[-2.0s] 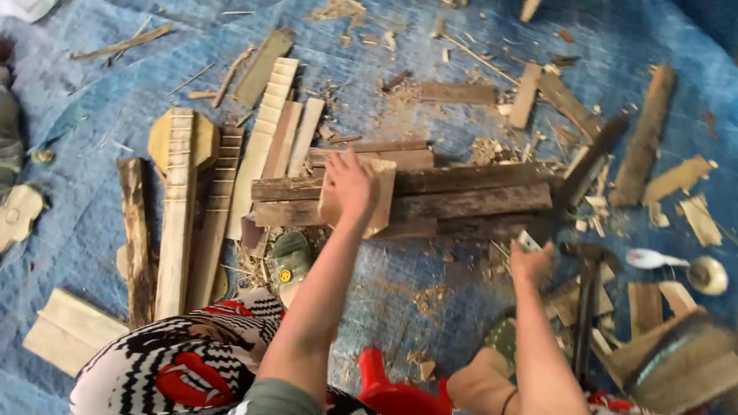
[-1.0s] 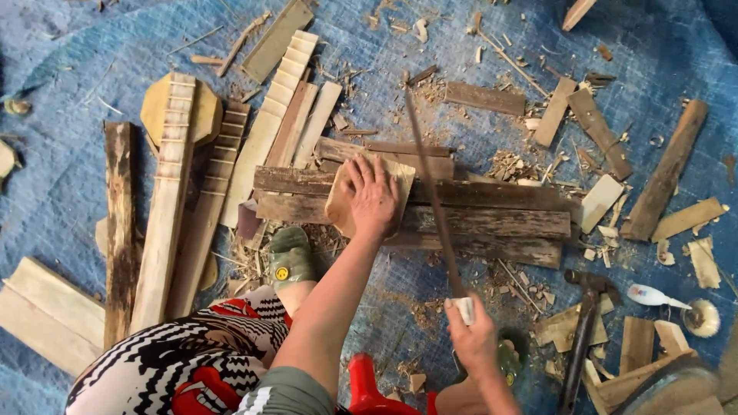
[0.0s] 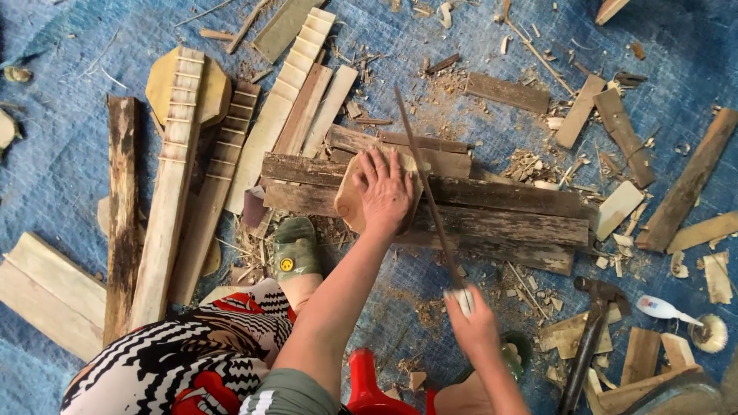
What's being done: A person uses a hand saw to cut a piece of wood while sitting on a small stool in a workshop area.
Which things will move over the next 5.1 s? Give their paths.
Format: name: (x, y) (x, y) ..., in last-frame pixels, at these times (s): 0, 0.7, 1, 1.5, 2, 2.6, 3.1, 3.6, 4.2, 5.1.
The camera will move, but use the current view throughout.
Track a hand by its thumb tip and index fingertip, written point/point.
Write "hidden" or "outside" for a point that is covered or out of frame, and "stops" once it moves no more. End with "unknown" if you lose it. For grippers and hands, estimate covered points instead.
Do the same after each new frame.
hand saw with white-wrapped handle: (435, 213) (424, 177) (446, 252) (421, 171) (439, 228) (427, 181) (443, 257) (438, 245) (431, 220) (429, 186)
right hand: (448, 300)/(463, 286) (432, 255)/(437, 262) (464, 346)/(470, 341) (433, 251)/(446, 241) (443, 312)/(465, 303) (425, 267)/(442, 261) (453, 355)/(463, 350) (453, 331)/(461, 322) (445, 301)/(465, 293) (425, 266)/(443, 260)

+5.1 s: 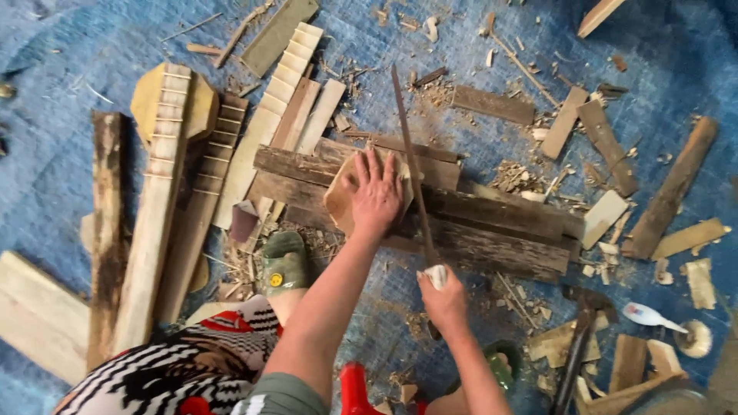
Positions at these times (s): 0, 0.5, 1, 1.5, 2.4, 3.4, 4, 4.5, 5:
hand saw with white-wrapped handle: (419, 196) (416, 180) (420, 172) (425, 214) (430, 240) (429, 212) (425, 190) (432, 247) (429, 233)
right hand: (416, 276)/(434, 269) (419, 262)/(435, 256) (422, 261)/(435, 256) (427, 302)/(431, 305) (433, 342)/(453, 331) (428, 310)/(434, 317) (423, 274)/(438, 268) (433, 340)/(451, 331) (427, 333)/(445, 327)

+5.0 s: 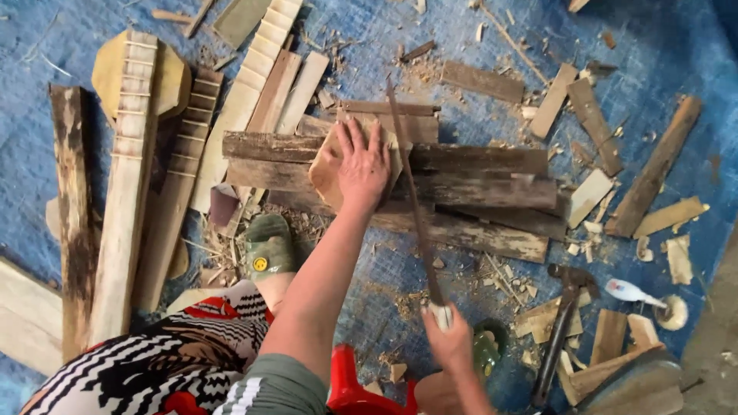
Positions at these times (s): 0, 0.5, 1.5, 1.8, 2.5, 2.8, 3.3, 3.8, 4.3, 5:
hand saw with white-wrapped handle: (416, 213) (411, 174) (411, 179) (411, 179) (409, 175) (410, 171) (411, 167) (405, 159) (406, 163) (380, 153)
octagonal wooden block: (355, 165) (360, 168) (359, 162) (359, 160) (357, 161) (358, 159) (360, 160) (359, 167) (354, 162) (327, 158)
left hand: (386, 146)/(376, 125) (391, 150)/(384, 127) (388, 142)/(378, 122) (390, 143)/(378, 117) (385, 141)/(375, 119) (387, 142)/(378, 119) (390, 144)/(383, 122) (308, 161)/(275, 150) (332, 182)/(336, 190) (361, 147)/(350, 119)
right hand: (415, 313)/(433, 307) (408, 266)/(421, 261) (404, 272)/(430, 266) (419, 268)/(432, 261) (411, 266)/(432, 261) (410, 259)/(429, 253) (410, 255)/(432, 250) (409, 249)/(417, 250) (405, 248)/(420, 240) (387, 243)/(395, 242)

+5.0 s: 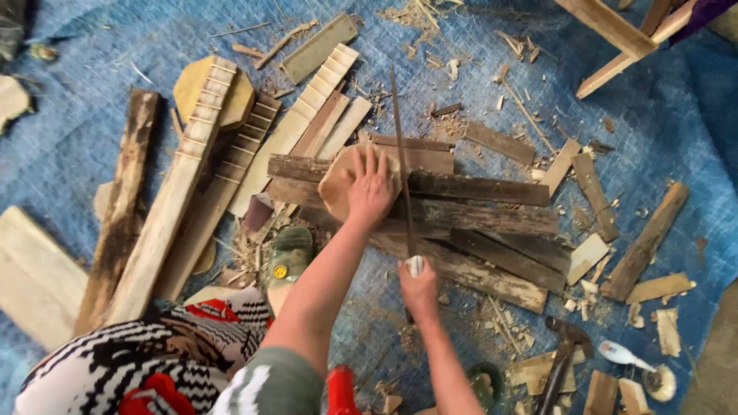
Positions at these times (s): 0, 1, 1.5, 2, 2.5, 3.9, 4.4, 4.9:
hand saw with white-wrapped handle: (405, 187) (410, 221) (413, 201) (415, 214) (414, 225) (420, 218) (417, 209) (416, 195)
left hand: (391, 178)/(384, 154) (394, 175)/(382, 153) (400, 177)/(389, 155) (398, 176)/(392, 158) (396, 176)/(390, 158) (407, 175)/(400, 153) (401, 172)/(396, 156) (401, 165)/(393, 148)
right hand: (400, 267)/(407, 269) (410, 309)/(414, 312) (409, 282)/(415, 285) (404, 295)/(425, 295) (409, 313)/(419, 315) (415, 303)/(419, 305) (407, 294)/(424, 293) (413, 276)/(416, 281)

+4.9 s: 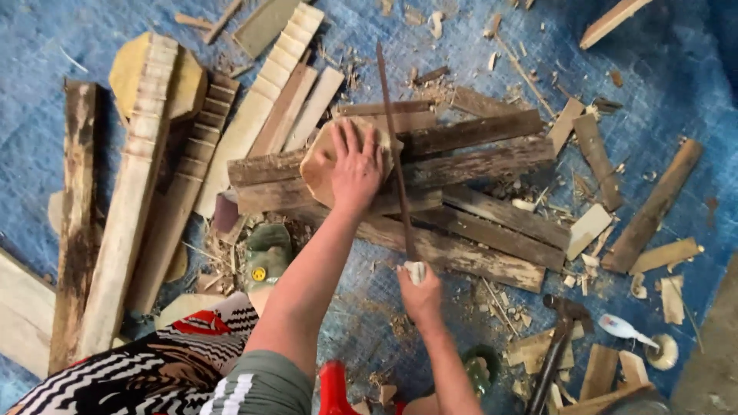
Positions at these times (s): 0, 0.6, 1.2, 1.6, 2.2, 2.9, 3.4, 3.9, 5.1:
hand saw with white-wrapped handle: (400, 179) (386, 188) (390, 214) (382, 160) (384, 165) (397, 195) (395, 165) (397, 163) (400, 226)
octagonal wooden block: (347, 163) (331, 167) (332, 165) (330, 163) (332, 165) (342, 167) (344, 167) (346, 168) (340, 162)
left hand: (379, 149)/(371, 128) (366, 149)/(354, 123) (366, 147)/(353, 122) (365, 149)/(355, 128) (364, 149)/(357, 128) (376, 154)/(367, 128) (375, 155)/(369, 133) (375, 155)/(370, 132) (374, 148)/(364, 124)
right hand: (400, 267)/(405, 271) (391, 281)/(396, 280) (392, 305)/(397, 302) (382, 253)/(401, 246) (384, 256)/(404, 247) (395, 287)/(400, 293) (391, 254)/(417, 245) (393, 259)/(406, 250) (403, 320)/(418, 311)

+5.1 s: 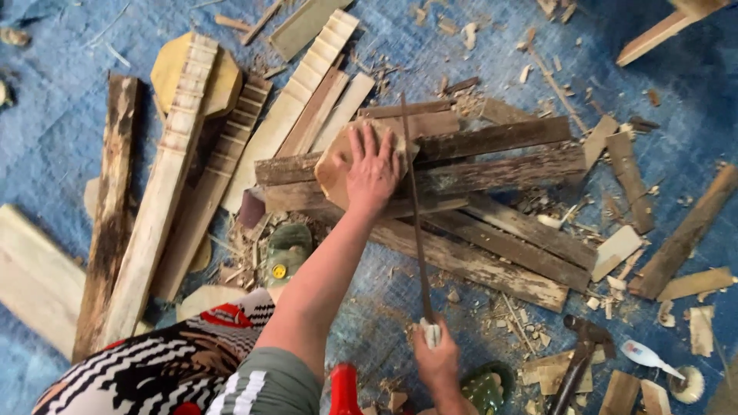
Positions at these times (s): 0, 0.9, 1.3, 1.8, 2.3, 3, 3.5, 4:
hand saw with white-wrapped handle: (417, 233) (414, 165) (415, 190) (419, 201) (416, 206) (426, 200) stops
octagonal wooden block: (361, 165) (364, 170) (363, 169) (364, 165) (365, 185) (376, 186) stops
left hand: (397, 153)/(388, 129) (396, 157)/(393, 137) (397, 159)/(393, 137) (399, 158)/(393, 131) (405, 178)/(399, 152) (405, 238)/(399, 206) (191, 146)/(181, 129) (172, 258)/(120, 225)
right hand: (416, 329)/(431, 320) (408, 261)/(422, 255) (407, 278)/(429, 274) (415, 293)/(419, 291) (404, 292)/(409, 292) (413, 286)/(426, 283) (414, 288)/(426, 283) (414, 291)/(424, 290)

